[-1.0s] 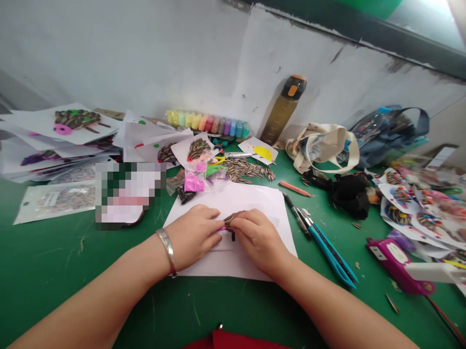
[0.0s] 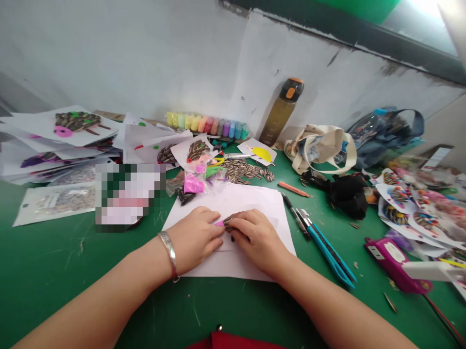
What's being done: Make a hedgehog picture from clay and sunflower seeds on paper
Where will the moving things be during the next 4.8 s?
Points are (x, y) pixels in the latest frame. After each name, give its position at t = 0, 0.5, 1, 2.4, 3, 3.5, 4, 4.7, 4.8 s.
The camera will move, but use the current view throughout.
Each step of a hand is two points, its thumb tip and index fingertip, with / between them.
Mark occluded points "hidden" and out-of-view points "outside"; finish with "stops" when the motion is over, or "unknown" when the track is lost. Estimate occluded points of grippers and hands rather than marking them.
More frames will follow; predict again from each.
left hand: (223, 238)/(220, 240) (223, 238)/(220, 242) (222, 238)/(221, 239) (223, 232)/(225, 233) (223, 231)/(227, 227) stops
right hand: (234, 229)/(227, 229) (235, 228)/(232, 234) (254, 184)/(248, 188) (241, 212)/(235, 217) (240, 212)/(235, 217) (236, 215)/(231, 220) (241, 212)/(239, 220) (251, 177)/(249, 181) (250, 177)/(248, 181)

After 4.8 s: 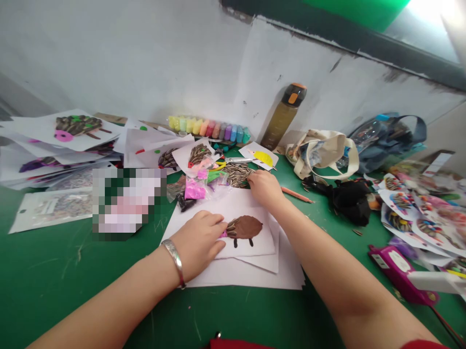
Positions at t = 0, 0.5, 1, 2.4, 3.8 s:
right hand: (252, 182)/(249, 186) (253, 214)/(246, 217) (244, 225)/(238, 227) (244, 224)/(240, 227) (258, 189)/(249, 188)

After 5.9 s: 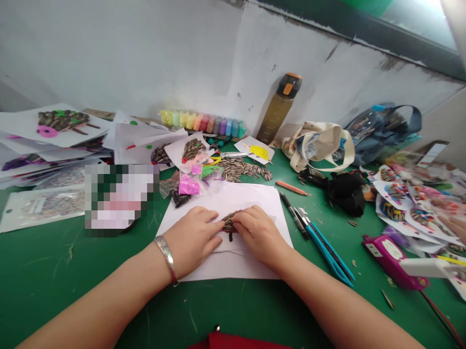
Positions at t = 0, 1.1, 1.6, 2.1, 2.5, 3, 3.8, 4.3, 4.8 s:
right hand: (236, 222)/(233, 228) (240, 222)/(238, 230) (243, 178)/(240, 185) (244, 176)/(239, 177) (255, 216)/(247, 216) (244, 228)/(234, 231) (239, 228)/(230, 233) (242, 228)/(238, 231) (238, 228)/(236, 234)

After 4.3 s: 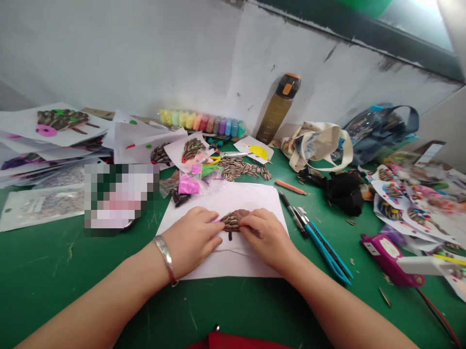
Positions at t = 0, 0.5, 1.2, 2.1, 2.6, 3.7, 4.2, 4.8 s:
sunflower seed: hidden hidden hidden hidden (252, 195) (257, 184) (259, 185) (239, 206)
left hand: (222, 237)/(222, 235) (222, 237)/(223, 236) (220, 235)/(220, 237) (220, 232)/(219, 236) (220, 232)/(219, 235) (242, 187)/(245, 187) (244, 185)/(246, 186) (219, 196)/(222, 189)
right hand: (242, 227)/(237, 230) (238, 227)/(235, 233) (259, 200)/(254, 204) (254, 173)/(245, 173) (263, 191)/(252, 188) (261, 190)/(252, 186) (260, 189)/(257, 189) (246, 206)/(240, 207)

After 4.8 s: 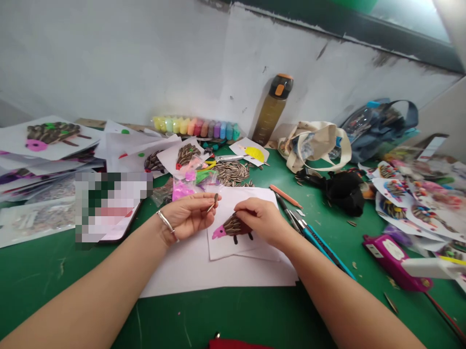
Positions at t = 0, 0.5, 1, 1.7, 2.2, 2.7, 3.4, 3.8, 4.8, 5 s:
dark sunflower seed: (217, 198) (220, 200) (223, 201) (223, 202) (224, 202) (229, 212) (247, 207) (245, 216) (241, 218) (241, 219)
striped sunflower seed: (210, 208) (214, 211) (218, 213) (218, 213) (218, 215) (216, 212) (214, 209) (215, 211) stops
sunflower seed: (234, 212) (240, 212) (238, 212) (244, 208) (240, 214) hidden hidden hidden hidden hidden
left hand: (214, 204)/(217, 197) (218, 207)/(221, 200) (221, 208)/(224, 202) (223, 209)/(225, 202) (223, 209)/(225, 203) (230, 216)/(232, 212) (217, 206)/(220, 198) (219, 208)/(222, 200) stops
right hand: (242, 212)/(235, 214) (247, 212)/(240, 216) (242, 211)/(239, 217) (244, 210)/(240, 212) (245, 212)/(244, 220) (236, 212)/(223, 212) (254, 208)/(248, 205) (253, 217)/(245, 216) (245, 217)/(239, 220) (245, 218)/(238, 220)

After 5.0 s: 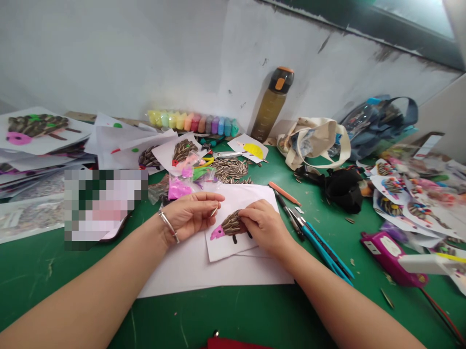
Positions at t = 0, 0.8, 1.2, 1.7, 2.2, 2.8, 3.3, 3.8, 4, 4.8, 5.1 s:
striped sunflower seed: (215, 210) (215, 212) (229, 223) (239, 211) (241, 214) (249, 214) (244, 218) (242, 221) (242, 221) (244, 221) hidden
left hand: (220, 207)/(221, 198) (220, 207)/(221, 198) (237, 213)/(235, 206) (241, 212)/(238, 219) (240, 219)/(239, 232) (223, 213)/(230, 212) stops
right hand: (243, 215)/(237, 218) (247, 214)/(242, 215) (231, 225)/(229, 219) (245, 215)/(245, 220) (248, 218)/(242, 211) (255, 216)/(248, 215) (249, 221)/(240, 219) (246, 220)/(241, 224) (246, 219)/(240, 221) (249, 219)/(245, 223) (254, 213)/(248, 213)

